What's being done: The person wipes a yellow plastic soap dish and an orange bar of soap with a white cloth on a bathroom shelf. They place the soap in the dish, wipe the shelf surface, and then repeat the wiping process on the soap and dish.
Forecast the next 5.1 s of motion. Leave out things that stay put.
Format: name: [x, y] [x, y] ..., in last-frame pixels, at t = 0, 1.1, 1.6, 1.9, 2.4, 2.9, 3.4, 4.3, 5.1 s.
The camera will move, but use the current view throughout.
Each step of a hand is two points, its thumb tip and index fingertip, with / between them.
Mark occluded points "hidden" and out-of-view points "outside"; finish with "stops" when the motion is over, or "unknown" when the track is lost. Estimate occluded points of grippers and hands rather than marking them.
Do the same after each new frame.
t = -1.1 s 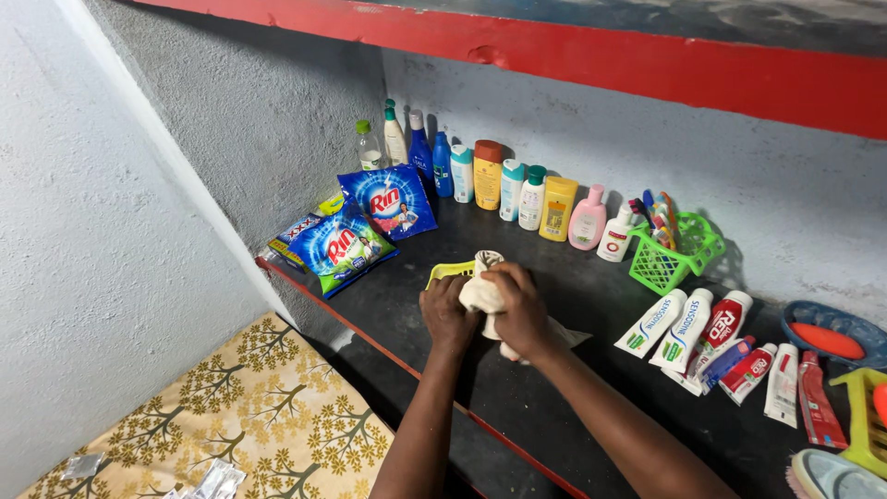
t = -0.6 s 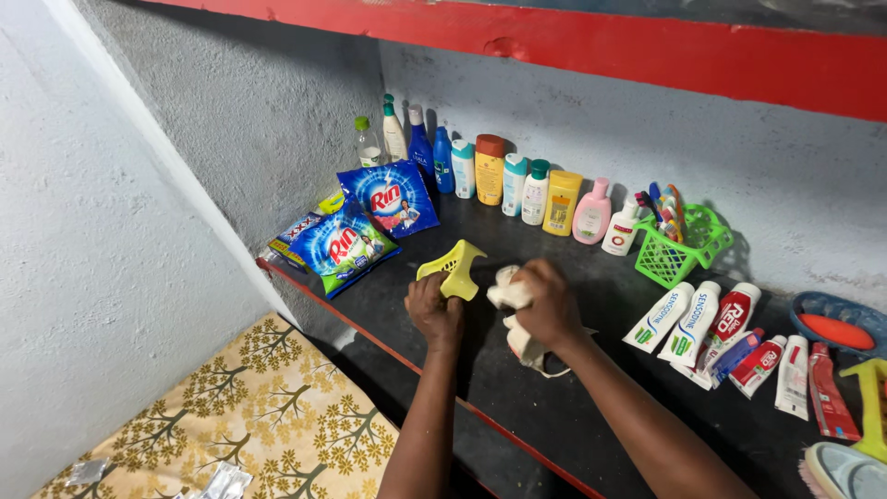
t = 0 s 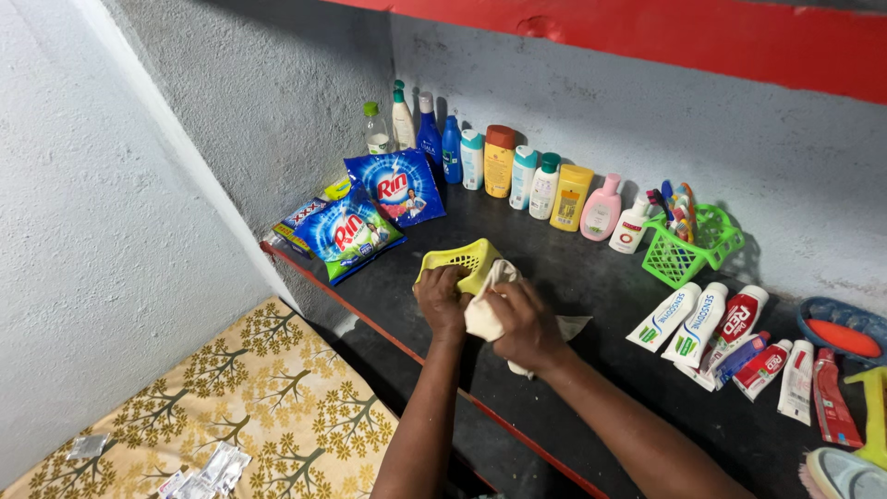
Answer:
yellow plastic soap dish: [457, 263] [476, 282] [486, 285] [487, 273] [478, 287] [489, 275] [496, 273] [475, 287] [451, 310]
white cloth: [489, 308] [530, 301] [533, 297] [483, 289] [517, 296] [466, 302] [470, 306] [532, 305] [492, 314]
left hand: [467, 289]/[464, 272] [465, 306]/[449, 278] [459, 306]/[463, 286] [452, 302]/[450, 281] [457, 308]/[457, 293] [463, 307]/[454, 289] [471, 307]/[459, 288] [441, 290]/[433, 263] [473, 324]/[432, 268]
right hand: [500, 317]/[491, 295] [523, 286]/[516, 263] [521, 275]/[524, 249] [479, 306]/[470, 282] [518, 273]/[514, 255] [474, 324]/[456, 319] [477, 320]/[457, 311] [529, 268]/[537, 257] [469, 312]/[468, 278]

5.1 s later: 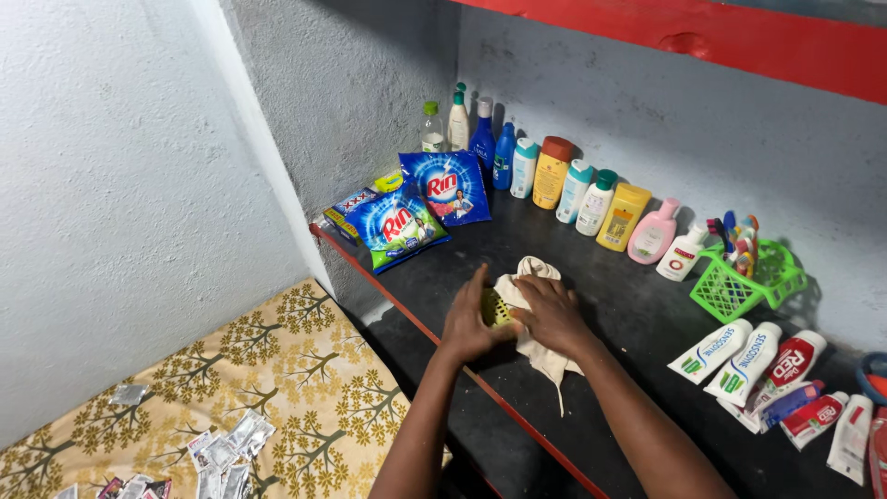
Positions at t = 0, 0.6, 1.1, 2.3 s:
yellow plastic soap dish: [498, 309] [518, 302] [506, 312] [530, 299]
right hand: [514, 314]/[517, 280] [517, 304]/[495, 299] [536, 306]/[514, 294] [535, 338]/[519, 330]

